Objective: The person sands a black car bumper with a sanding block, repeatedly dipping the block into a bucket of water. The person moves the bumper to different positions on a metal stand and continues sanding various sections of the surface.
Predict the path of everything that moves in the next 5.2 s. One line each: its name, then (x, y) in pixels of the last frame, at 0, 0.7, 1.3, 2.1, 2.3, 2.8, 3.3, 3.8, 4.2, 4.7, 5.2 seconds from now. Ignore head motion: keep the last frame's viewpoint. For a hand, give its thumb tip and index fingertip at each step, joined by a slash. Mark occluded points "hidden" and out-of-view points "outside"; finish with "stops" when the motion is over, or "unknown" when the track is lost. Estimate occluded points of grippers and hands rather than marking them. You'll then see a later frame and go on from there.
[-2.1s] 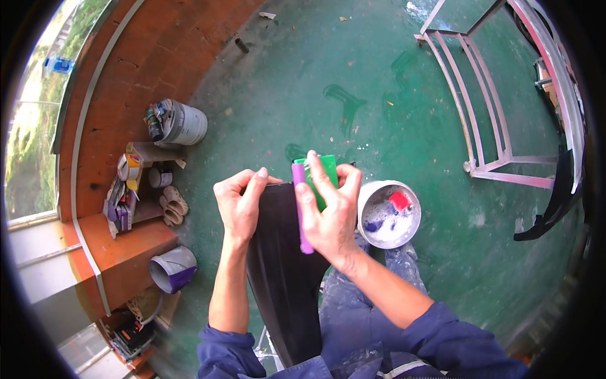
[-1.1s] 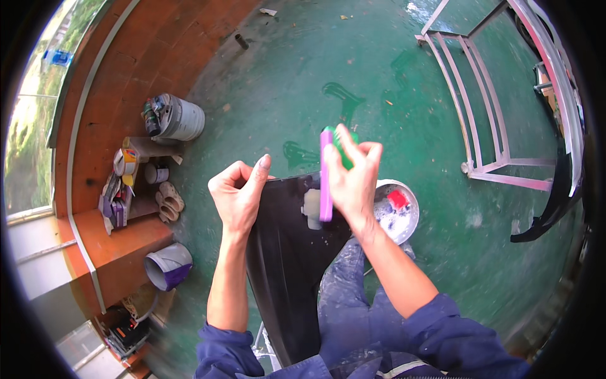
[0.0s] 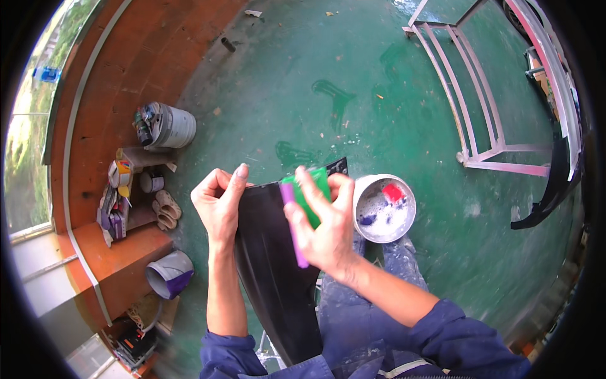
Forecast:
green sanding block with purple sandpaper: (308, 204) (304, 198) (308, 214) (319, 179) (323, 172) (311, 208) (322, 186) (320, 166) (321, 163) (316, 190) (298, 200)
left hand: (246, 165)/(233, 196) (263, 169)/(255, 184) (264, 173)/(254, 190) (271, 180)/(264, 188) (270, 181)/(263, 188) (270, 180)/(263, 190) (269, 179)/(261, 192) (269, 176)/(257, 196) (266, 175)/(256, 196) (269, 175)/(257, 194) (252, 160)/(252, 191)
right hand: (298, 198)/(311, 165) (287, 213)/(297, 175) (293, 213)/(307, 177) (306, 175)/(324, 143) (310, 173)/(330, 141) (297, 199)/(318, 163) (312, 184)/(330, 155) (306, 163)/(329, 136) (308, 159)/(329, 132) (305, 182)/(326, 152) (287, 184)/(310, 150)

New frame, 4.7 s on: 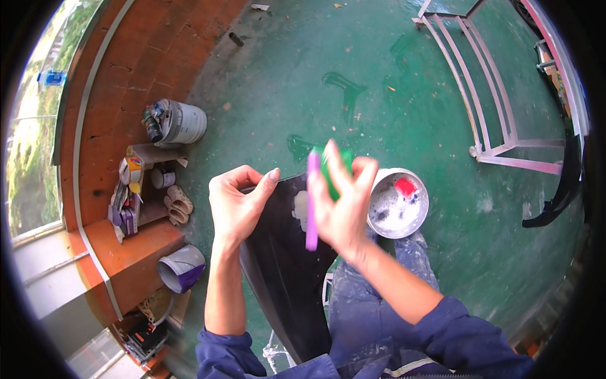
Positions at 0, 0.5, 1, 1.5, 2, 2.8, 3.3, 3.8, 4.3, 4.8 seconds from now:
green sanding block with purple sandpaper: (326, 186) (307, 196) (336, 168) (336, 189) (335, 194) (340, 179) (322, 179) (315, 190) (328, 150) (312, 201)
left hand: (277, 171)/(266, 190) (260, 156)/(261, 187) (263, 160)/(252, 193) (265, 160)/(252, 194) (264, 158)/(251, 194) (260, 160)/(247, 195) (259, 162)/(246, 195) (259, 163)/(247, 195) (255, 162)/(246, 196) (255, 161)/(245, 197)
right hand: (314, 178)/(336, 147) (296, 180)/(320, 145) (318, 171)/(340, 141) (316, 189)/(335, 157) (318, 195)/(338, 161) (322, 177)/(341, 147) (307, 170)/(329, 138) (304, 174)/(324, 141) (313, 149)/(335, 121) (299, 195)/(312, 159)

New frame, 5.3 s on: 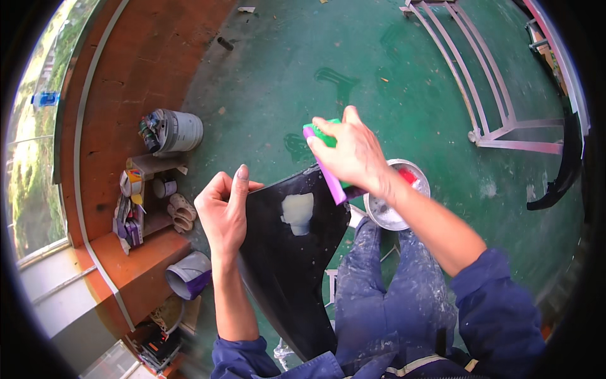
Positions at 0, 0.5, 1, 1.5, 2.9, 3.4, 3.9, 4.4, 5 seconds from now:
green sanding block with purple sandpaper: (329, 159) (301, 189) (306, 205) (319, 175) (310, 200) (305, 195) (321, 156) (321, 187) (326, 178)
left hand: (240, 164)/(240, 199) (257, 159)/(268, 188) (262, 161)/(265, 190) (262, 162)/(263, 191) (254, 153)/(264, 185) (254, 154)/(263, 185) (253, 154)/(265, 185) (248, 156)/(263, 186) (250, 158)/(264, 187)
right hand: (310, 146)/(316, 132) (285, 208)/(285, 170) (293, 198)/(302, 161) (300, 178)/(317, 141) (296, 195)/(313, 158) (294, 180)/(314, 147) (303, 154)/(324, 124) (298, 194)/(313, 158) (312, 180)/(326, 148)

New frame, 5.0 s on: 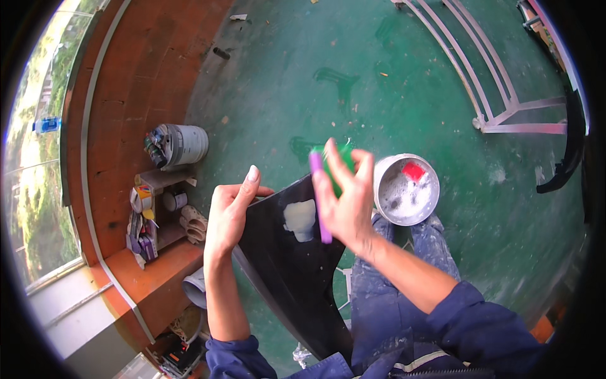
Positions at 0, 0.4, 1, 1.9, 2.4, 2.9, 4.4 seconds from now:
green sanding block with purple sandpaper: (331, 183) (305, 225) (306, 168) (316, 235) (304, 211) (286, 154) (324, 251)
left hand: (253, 170)/(271, 196) (247, 170)/(270, 195) (246, 161)/(272, 192) (243, 161)/(275, 191) (246, 157)/(275, 190) (239, 152)/(275, 187) (250, 157)/(276, 188)
right hand: (317, 186)/(328, 152) (291, 243)/(289, 209) (288, 187)/(294, 145) (299, 248)/(302, 216) (283, 208)/(287, 169) (272, 169)/(282, 124) (307, 254)/(308, 224)

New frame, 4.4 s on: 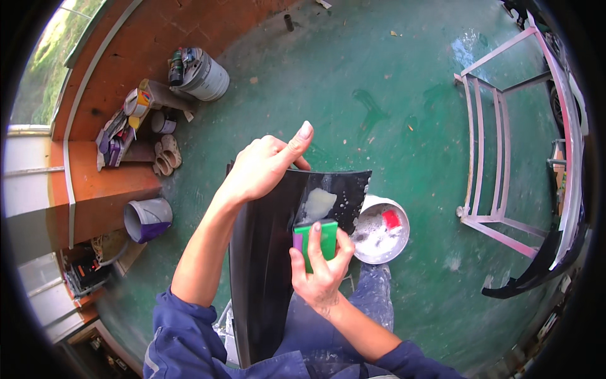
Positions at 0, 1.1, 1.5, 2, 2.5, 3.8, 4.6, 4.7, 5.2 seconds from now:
green sanding block with purple sandpaper: (315, 244) (391, 257) (410, 285) (432, 288) (382, 265) (340, 198) (319, 218) (310, 226) (326, 213)
black car body panel: (270, 246) (287, 258) (287, 258) (287, 258) (287, 258) (267, 244) (266, 243) (263, 244) (269, 240)
left hand: (306, 128)/(297, 167) (343, 231)/(343, 166) (394, 283)/(405, 256) (402, 290)/(407, 271) (374, 284)/(364, 228) (313, 152)/(292, 170) (275, 145)/(268, 167) (272, 149)/(270, 169) (285, 155)/(277, 171)
right hand: (296, 240)/(316, 214) (397, 218)/(366, 219) (419, 298)/(433, 261) (443, 317)/(452, 281) (372, 289)/(386, 247) (320, 209)/(338, 180) (310, 212)/(340, 187) (304, 216)/(333, 188) (316, 207)/(348, 182)

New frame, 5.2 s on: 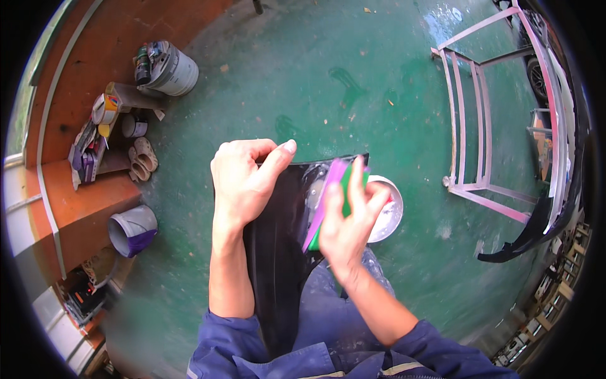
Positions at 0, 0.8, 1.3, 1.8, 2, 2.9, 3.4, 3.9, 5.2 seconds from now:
green sanding block with purple sandpaper: (336, 202) (323, 218) (333, 205) (345, 204) (336, 214) (332, 141) (331, 195) (339, 191) (327, 206)
black car body panel: (279, 240) (274, 245) (278, 242) (277, 246) (279, 245) (275, 247) (279, 249) (280, 246) (276, 255)
left hand: (289, 143)/(278, 161) (290, 142)/(280, 162) (292, 136)/(280, 164) (287, 135)/(274, 163) (289, 130)/(272, 168) (282, 127)/(275, 167) (284, 132)/(279, 166) (276, 130)/(276, 165) (268, 142)/(269, 169)
right hand: (325, 196)/(355, 165) (313, 213)/(339, 175) (325, 197)/(354, 167) (333, 197)/(361, 168) (330, 201)/(358, 171) (323, 130)/(357, 102) (316, 177)/(357, 143) (313, 199)/(347, 163) (305, 225)/(329, 189)

